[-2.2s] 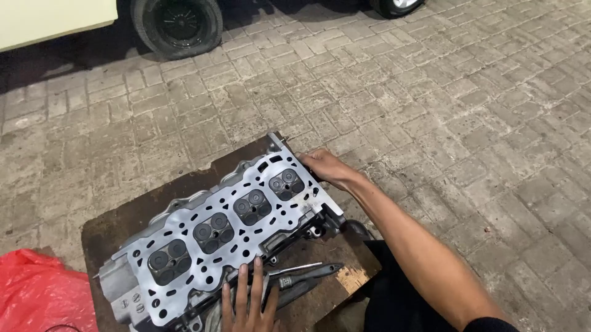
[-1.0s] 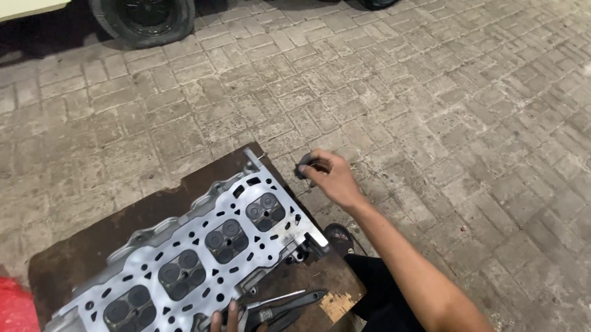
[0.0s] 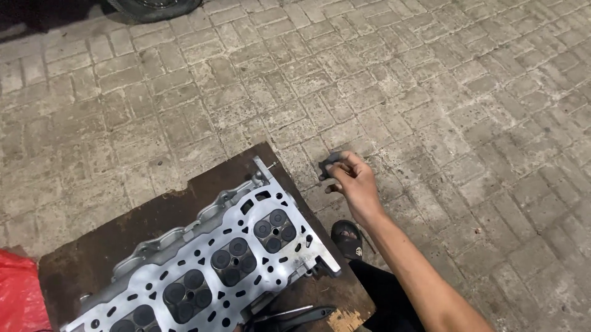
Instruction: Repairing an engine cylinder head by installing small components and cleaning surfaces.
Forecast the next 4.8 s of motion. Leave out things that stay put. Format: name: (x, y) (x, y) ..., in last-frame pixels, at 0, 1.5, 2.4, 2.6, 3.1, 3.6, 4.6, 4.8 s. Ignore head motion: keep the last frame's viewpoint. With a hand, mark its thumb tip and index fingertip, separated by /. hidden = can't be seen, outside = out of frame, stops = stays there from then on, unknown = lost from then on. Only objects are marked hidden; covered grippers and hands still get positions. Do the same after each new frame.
small dark piece of sandpaper: (329, 164) (348, 173) (343, 172) (340, 172) (335, 170) (340, 170) (333, 172) (336, 173)
grey cleaning rag: hidden outside (257, 308) (259, 294) (269, 280) (254, 329) outside (261, 325)
right hand: (328, 167)/(326, 161) (344, 175)/(342, 171) (339, 175)/(336, 167) (336, 176)/(334, 168) (333, 174)/(330, 168) (338, 173)/(334, 167) (333, 176)/(329, 169) (334, 176)/(330, 169)

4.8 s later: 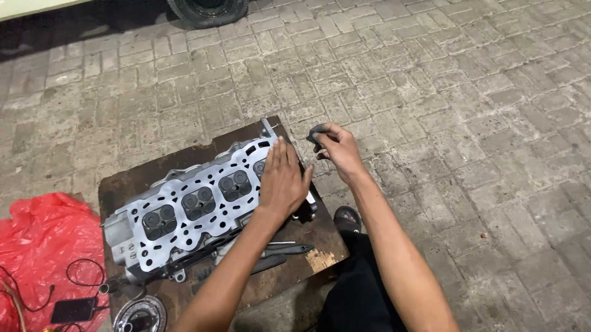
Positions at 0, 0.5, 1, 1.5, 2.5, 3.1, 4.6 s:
small dark piece of sandpaper: (316, 134) (319, 137) (295, 146) (268, 146) (273, 141) (287, 133) (278, 136)
grey cleaning rag: (242, 231) (264, 212) (255, 215) (250, 224) (247, 220) stops
left hand: (313, 166)/(291, 147) (279, 150)/(269, 131) (233, 184)/(221, 164) (239, 222)/(234, 197) (239, 227)/(235, 202) stops
right hand: (314, 135)/(313, 131) (318, 140)/(317, 134) (294, 151)/(294, 139) (266, 153)/(266, 147) (272, 150)/(271, 145) (283, 141)/(281, 138) (267, 137)/(277, 142)

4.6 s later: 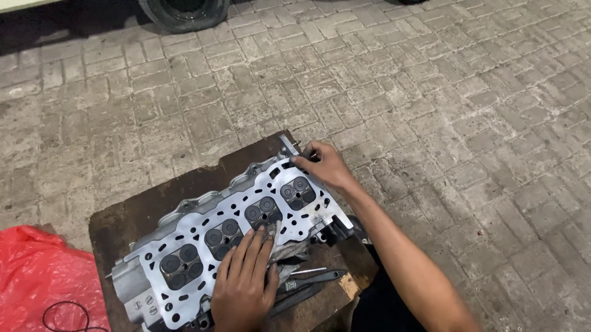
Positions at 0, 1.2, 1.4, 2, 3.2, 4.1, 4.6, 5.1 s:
small dark piece of sandpaper: (306, 156) (302, 151) (301, 154) (318, 168) (316, 163) (322, 177) (318, 176) (316, 184)
right hand: (294, 158)/(304, 162) (297, 153)/(305, 161) (294, 160)/(301, 161) (311, 179)/(319, 176) (313, 181)/(313, 158) (334, 176)/(322, 174) (317, 185)/(316, 183) (316, 188)/(314, 187)

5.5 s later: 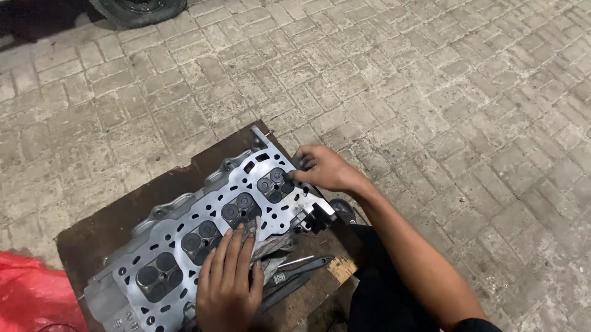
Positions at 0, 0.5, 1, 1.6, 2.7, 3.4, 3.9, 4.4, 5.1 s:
right hand: (291, 174)/(294, 173) (298, 172)/(290, 153) (295, 180)/(292, 161) (310, 179)/(292, 161) (305, 181)/(297, 175) (295, 181)/(293, 167) (296, 177)/(294, 169) (287, 181)/(288, 161) (293, 178)/(294, 161)

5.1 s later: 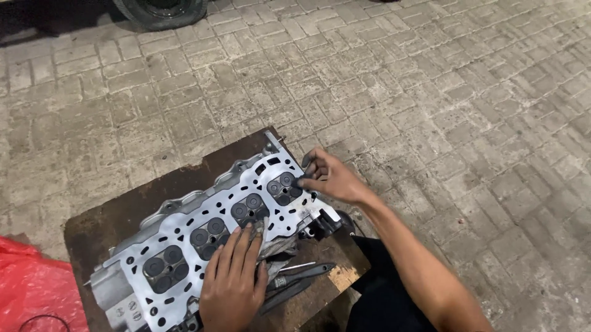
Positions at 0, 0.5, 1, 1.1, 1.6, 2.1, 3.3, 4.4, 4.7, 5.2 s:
small dark piece of sandpaper: (307, 167) (306, 163) (307, 164) (304, 165) (304, 164) (303, 163) (306, 165) (294, 170) stops
right hand: (302, 183)/(303, 167) (303, 182)/(303, 166) (304, 181)/(302, 165) (299, 182)/(303, 168) (302, 176)/(301, 163) (299, 173)/(302, 163) (304, 167)/(302, 168) (289, 169)/(297, 176) stops

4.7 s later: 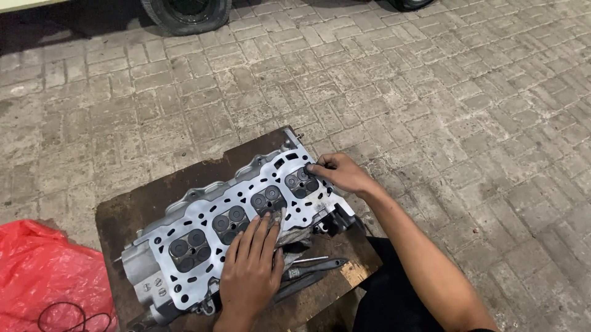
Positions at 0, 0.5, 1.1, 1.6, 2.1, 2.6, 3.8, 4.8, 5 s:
small dark piece of sandpaper: (310, 167) (312, 168) (321, 168) (321, 167) (314, 167) (323, 163) (317, 163) (315, 164) (311, 159)
right hand: (307, 165)/(313, 167) (309, 165)/(314, 172) (319, 168)/(314, 172) (317, 166)/(314, 172) (311, 166)/(317, 177) (320, 167)/(314, 168) (314, 165)/(313, 169) (312, 164)/(312, 168) (309, 159)/(317, 162)

